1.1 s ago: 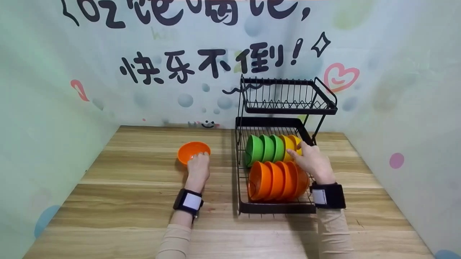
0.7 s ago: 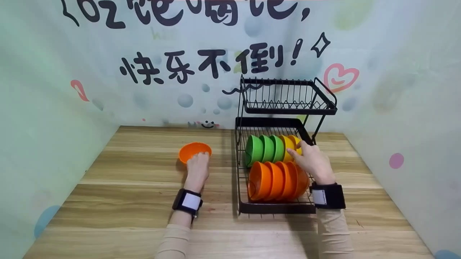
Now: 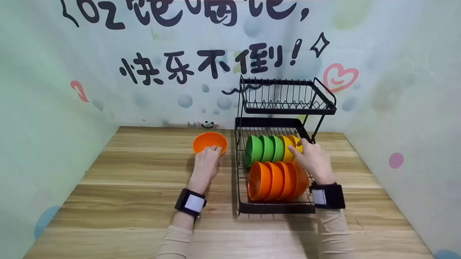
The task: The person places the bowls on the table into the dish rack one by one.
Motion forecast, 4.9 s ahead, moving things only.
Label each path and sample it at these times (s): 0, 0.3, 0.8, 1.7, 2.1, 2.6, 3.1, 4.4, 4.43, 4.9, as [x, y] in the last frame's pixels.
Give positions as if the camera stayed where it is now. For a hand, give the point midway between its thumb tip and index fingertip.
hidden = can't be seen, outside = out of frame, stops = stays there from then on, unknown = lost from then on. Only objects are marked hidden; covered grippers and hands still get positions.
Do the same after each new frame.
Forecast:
orange bowl: [210, 144] [221, 141] [244, 143] [266, 150] [268, 150] [270, 151] [274, 151] [308, 149] [309, 150] [313, 161]
left hand: [215, 149] [224, 148] [243, 153] [263, 161] [265, 162] [268, 163] [268, 163] [238, 166] stops
right hand: [293, 141] [290, 140] [280, 136] [275, 137] [276, 136] [278, 135] [282, 134] [314, 131] [314, 132] [310, 139]

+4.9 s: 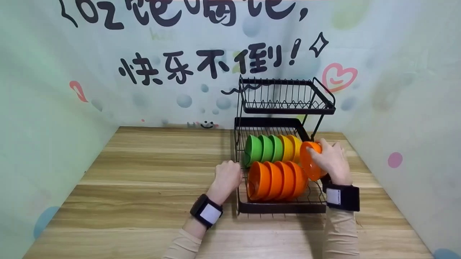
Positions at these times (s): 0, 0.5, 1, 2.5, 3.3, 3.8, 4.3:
orange bowl: [313, 160] [311, 173] [310, 177] stops
right hand: [309, 139] [301, 150] [298, 152] [302, 162] stops

